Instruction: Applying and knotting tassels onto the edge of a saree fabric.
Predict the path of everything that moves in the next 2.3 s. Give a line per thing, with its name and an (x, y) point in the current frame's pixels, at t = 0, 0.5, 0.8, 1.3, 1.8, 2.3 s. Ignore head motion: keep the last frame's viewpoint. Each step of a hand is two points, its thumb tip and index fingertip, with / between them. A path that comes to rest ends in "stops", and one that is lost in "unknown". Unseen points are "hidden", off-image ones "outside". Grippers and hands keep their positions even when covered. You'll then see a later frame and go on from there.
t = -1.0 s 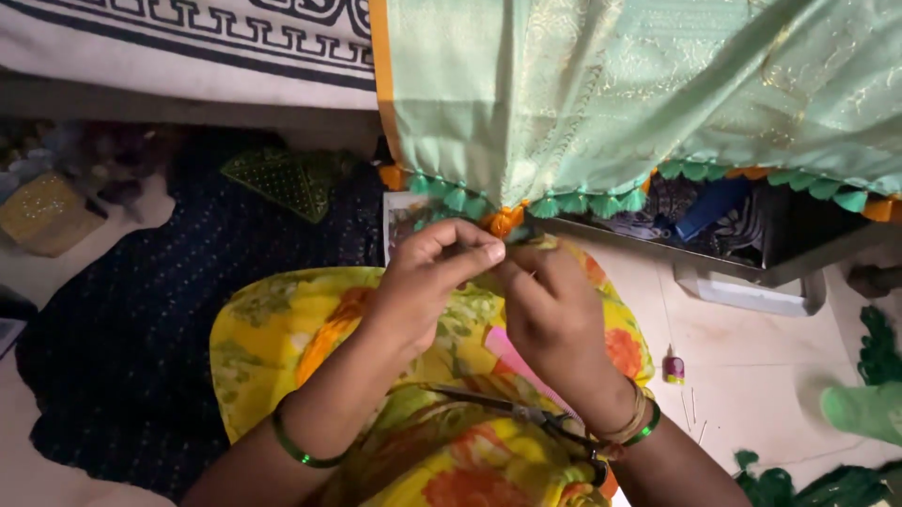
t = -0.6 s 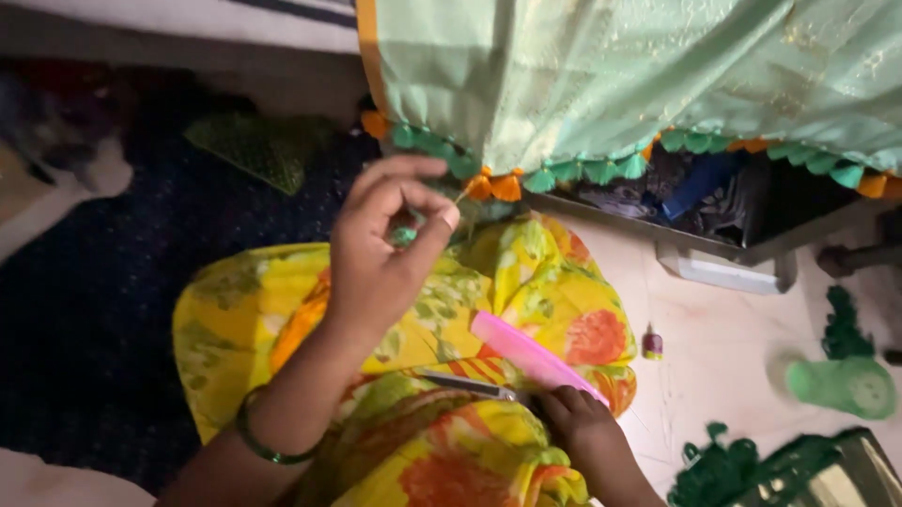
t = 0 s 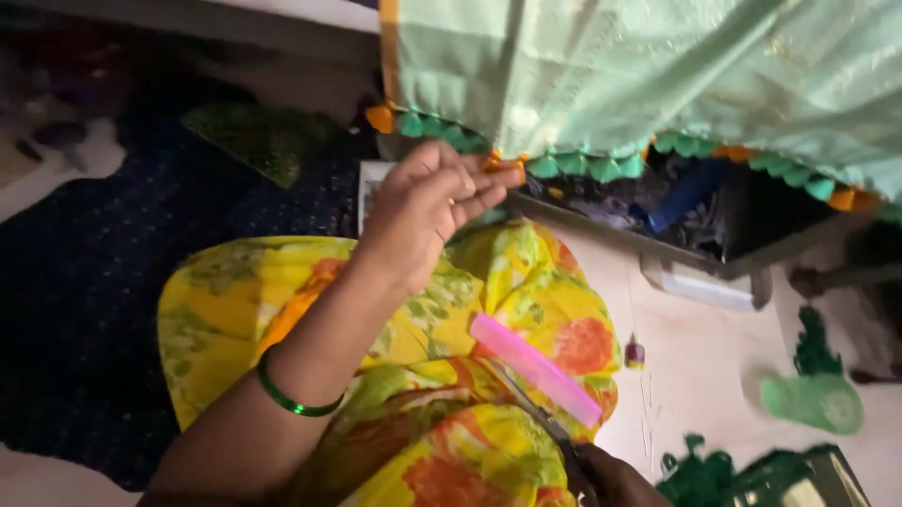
large black-handled scissors: (555, 427) (550, 282) (547, 274) (597, 281) (622, 237) (625, 239)
thin golden tassel thread: (478, 173) (464, 166) (464, 168) (461, 192) (450, 191) (455, 202)
left hand: (465, 165)/(456, 175) (449, 170)/(441, 177) (448, 174)/(439, 178) (443, 196)/(453, 191) (439, 212)/(439, 210) (437, 219)/(437, 212)
right hand: (578, 477)/(568, 462) (600, 374)/(589, 366) (582, 363)/(585, 353) (611, 364)/(642, 324) (685, 320)/(721, 282) (694, 309)/(726, 281)

